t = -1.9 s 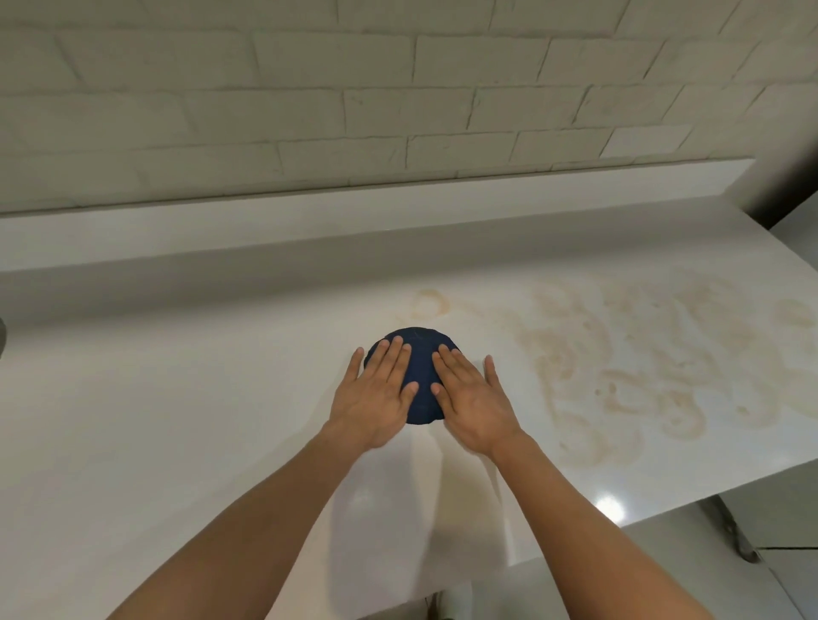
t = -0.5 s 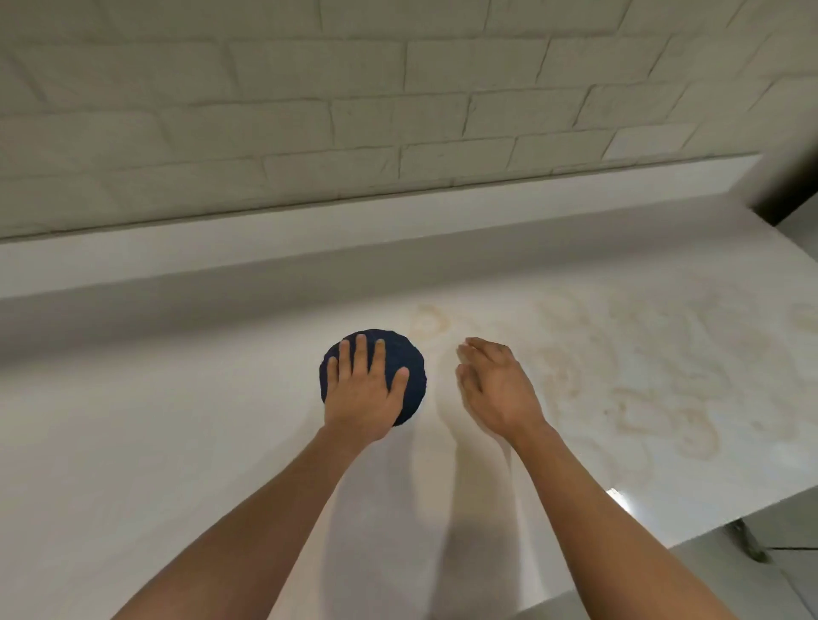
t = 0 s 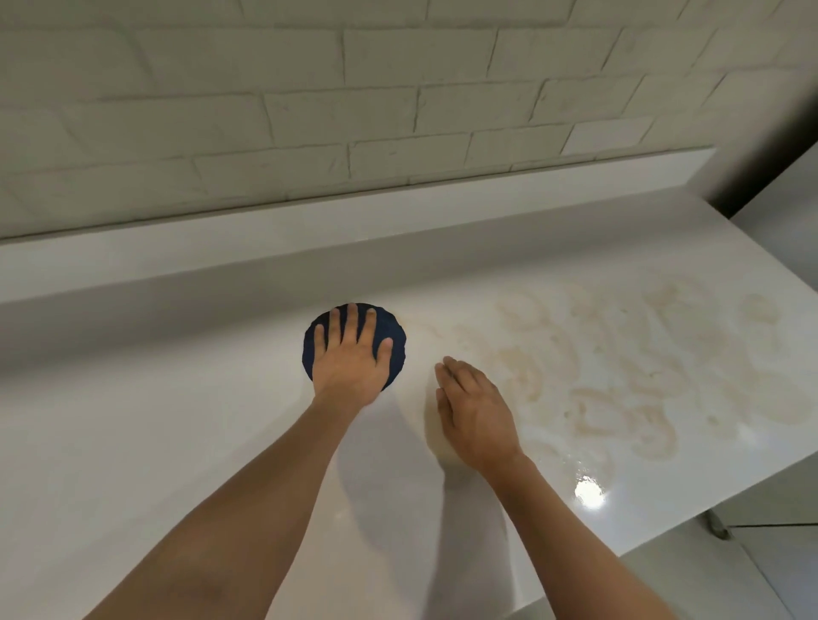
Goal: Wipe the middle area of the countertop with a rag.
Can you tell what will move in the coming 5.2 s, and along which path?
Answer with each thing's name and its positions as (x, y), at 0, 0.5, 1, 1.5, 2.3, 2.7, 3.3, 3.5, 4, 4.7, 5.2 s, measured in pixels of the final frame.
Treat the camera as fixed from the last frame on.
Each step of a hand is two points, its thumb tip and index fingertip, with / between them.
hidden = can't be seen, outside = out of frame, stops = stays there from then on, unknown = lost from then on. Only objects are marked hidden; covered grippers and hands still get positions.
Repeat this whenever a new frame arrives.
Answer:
round dark blue rag: (354, 348) (373, 350) (386, 346) (392, 344) (402, 394) (421, 387) (410, 401) (389, 370) (392, 406) (424, 429) (428, 435)
left hand: (384, 339)/(368, 311) (406, 344)/(389, 313) (420, 339)/(403, 308) (425, 338)/(408, 308) (432, 390)/(422, 353) (452, 382)/(439, 346) (441, 406)/(440, 368) (421, 364)/(409, 330) (428, 404)/(419, 364) (461, 418)/(436, 379) (464, 428)/(442, 388)
right hand: (447, 393)/(444, 370) (456, 396)/(462, 360) (475, 401)/(481, 363) (475, 400)/(480, 362) (497, 413)/(500, 368) (497, 415)/(500, 371) (495, 414)/(499, 370) (494, 411)/(501, 370) (528, 451)/(537, 411) (534, 457)/(539, 413) (569, 468)/(563, 427)

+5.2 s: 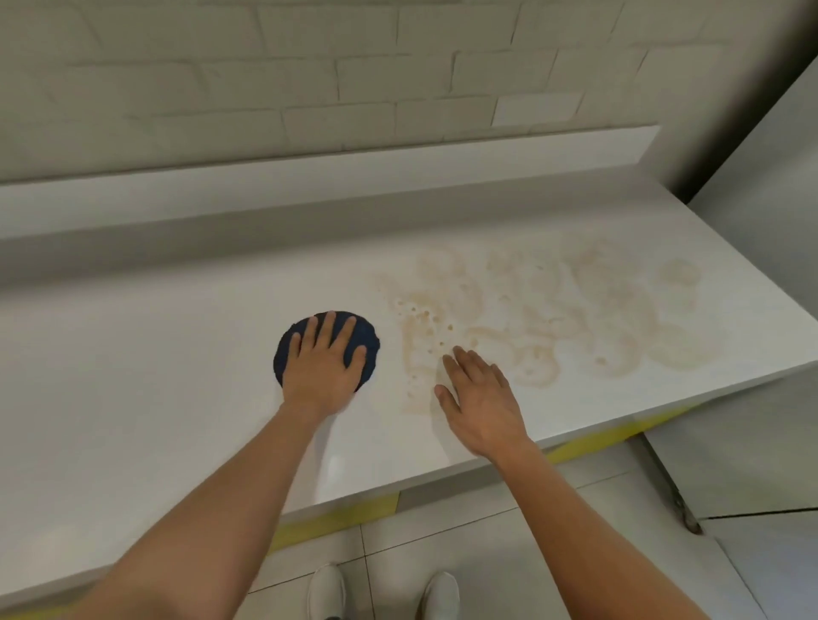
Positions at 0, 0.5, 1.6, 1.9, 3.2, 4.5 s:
round dark blue rag: (327, 354) (311, 367) (422, 403) (409, 396) (434, 358) (389, 305)
left hand: (358, 348)/(348, 318) (343, 363)/(336, 330) (342, 354)/(336, 321) (334, 346)/(327, 310) (331, 323)/(322, 292) (379, 312)/(371, 283)
right hand: (443, 385)/(450, 354) (443, 384)/(449, 352) (386, 398)/(403, 360) (368, 395)/(391, 355) (404, 364)/(408, 331) (406, 313)/(410, 288)

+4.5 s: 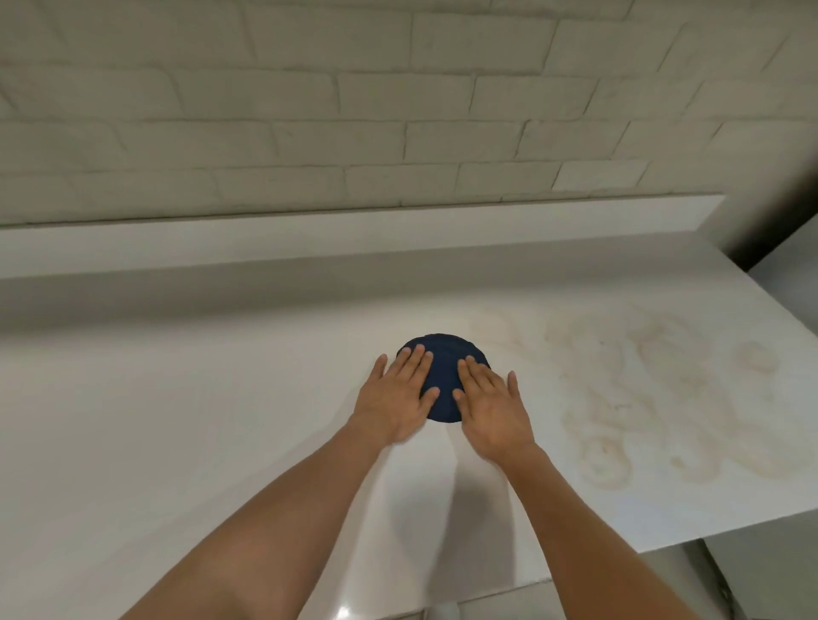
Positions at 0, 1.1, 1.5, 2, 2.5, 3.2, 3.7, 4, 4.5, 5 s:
round dark blue rag: (442, 377) (386, 398) (418, 356) (426, 342) (446, 344) (462, 329) (450, 341) (464, 396) (482, 399) (451, 388)
left hand: (432, 385)/(423, 350) (376, 410)/(367, 369) (412, 366)/(402, 331) (457, 338)/(427, 312) (472, 348)/(461, 317) (492, 324)/(481, 301) (483, 338)/(472, 312) (498, 406)/(496, 373) (520, 406)/(513, 371) (487, 383)/(468, 352)
right hand: (462, 389)/(464, 359) (406, 412)/(415, 377) (440, 366)/(443, 337) (536, 380)/(538, 359) (556, 387)/(558, 366) (556, 385)/(556, 361) (568, 409)/(574, 379) (566, 408)/(574, 379) (567, 410)/(575, 379) (614, 444)/(611, 410)

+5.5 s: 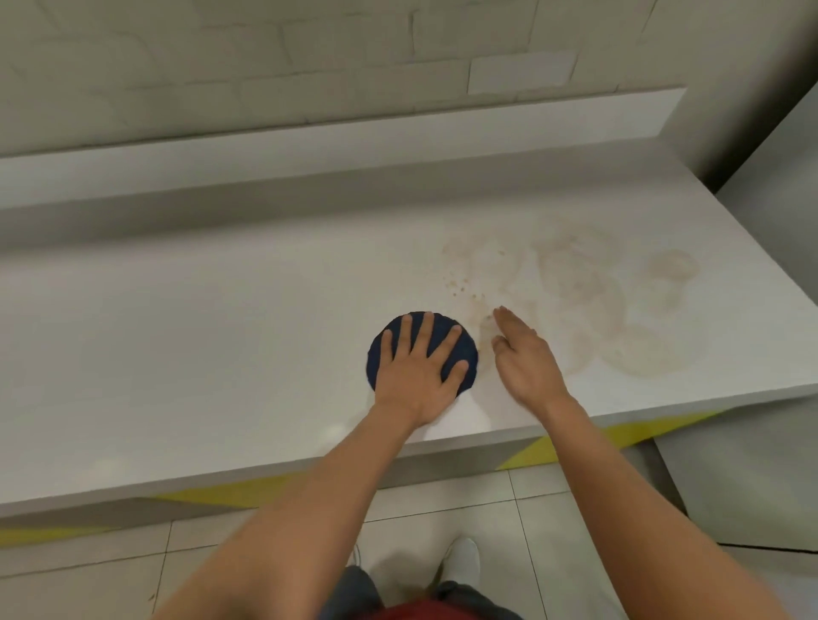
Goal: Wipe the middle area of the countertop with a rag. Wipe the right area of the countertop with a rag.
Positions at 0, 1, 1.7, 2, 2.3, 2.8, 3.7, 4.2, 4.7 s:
round dark blue rag: (422, 357) (457, 381) (491, 355) (454, 371) (487, 341) (490, 335) (412, 303) (435, 298) (383, 298)
left hand: (459, 361)/(451, 325) (359, 334)/(354, 300) (358, 333)/(353, 298) (360, 332)/(353, 297) (360, 334)/(355, 299) (361, 332)/(355, 298) (321, 294)/(317, 265) (319, 295)/(316, 267) (369, 296)/(370, 264)
right hand: (502, 337)/(500, 310) (418, 377)/(434, 339) (451, 348)/(468, 313) (412, 371)/(425, 334) (448, 334)/(463, 302) (451, 334)/(459, 299) (374, 298)/(389, 271) (398, 286)/(419, 263) (394, 312)/(405, 286)

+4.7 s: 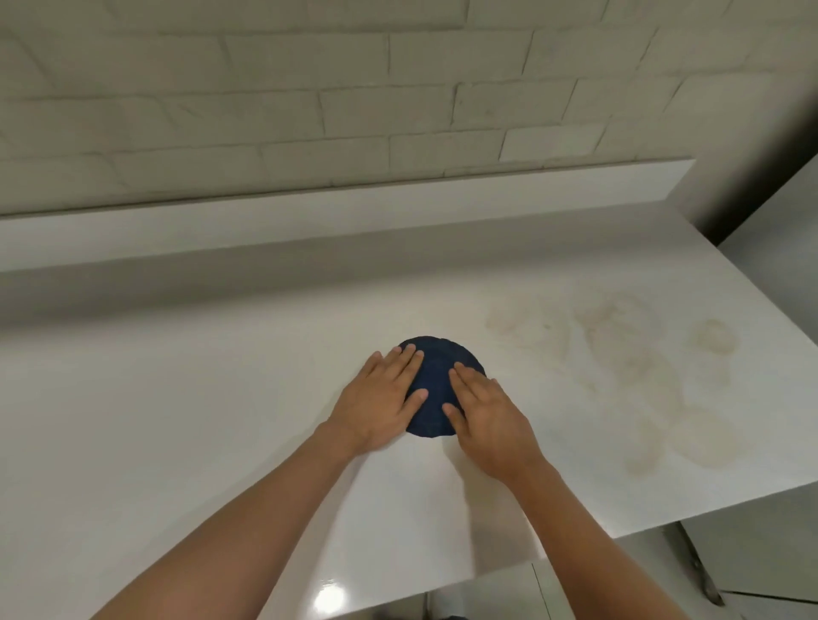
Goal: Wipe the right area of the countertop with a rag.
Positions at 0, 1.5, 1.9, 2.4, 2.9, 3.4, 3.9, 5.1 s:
round dark blue rag: (435, 386) (395, 296) (375, 315) (329, 399) (310, 472) (292, 429) (345, 424) (437, 350)
left hand: (422, 386)/(416, 346) (387, 305)/(372, 275) (362, 321)/(350, 291) (313, 408)/(302, 368) (301, 468)/(293, 422) (320, 428)/(307, 385) (371, 426)/(360, 382) (465, 353)/(449, 315)
right hand: (450, 403)/(456, 370) (410, 303)/(410, 279) (388, 323)/(386, 297) (345, 413)/(346, 376) (335, 493)/(338, 448) (471, 453)/(480, 417) (517, 407)/(521, 377) (562, 387)/(572, 357)

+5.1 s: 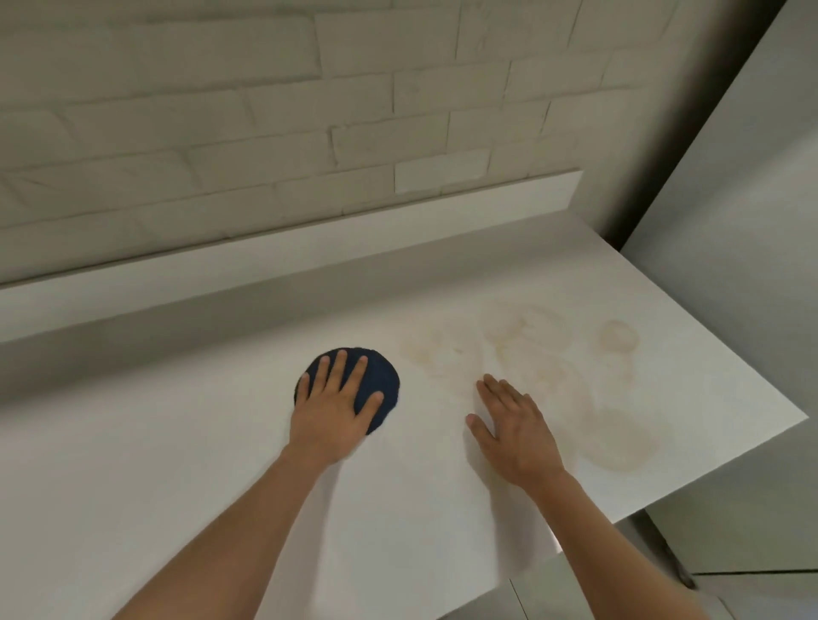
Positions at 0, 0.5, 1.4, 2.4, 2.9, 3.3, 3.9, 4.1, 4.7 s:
round dark blue rag: (346, 394) (327, 382) (403, 336) (386, 351) (411, 402) (463, 435) (470, 461) (520, 479) (542, 478)
left hand: (374, 393)/(358, 355) (351, 382)/(342, 347) (431, 335)/(418, 308) (417, 347)/(401, 320) (440, 401)/(426, 366) (495, 430)/(480, 391) (397, 440)/(386, 400) (407, 451)/(394, 410) (411, 454)/(396, 410)
right hand: (474, 412)/(483, 379) (470, 380)/(482, 356) (485, 391)/(493, 355) (490, 397)/(495, 358) (497, 394)/(493, 359) (522, 395)/(515, 362) (433, 463)/(440, 418) (481, 480)/(487, 432) (505, 472)/(512, 428)

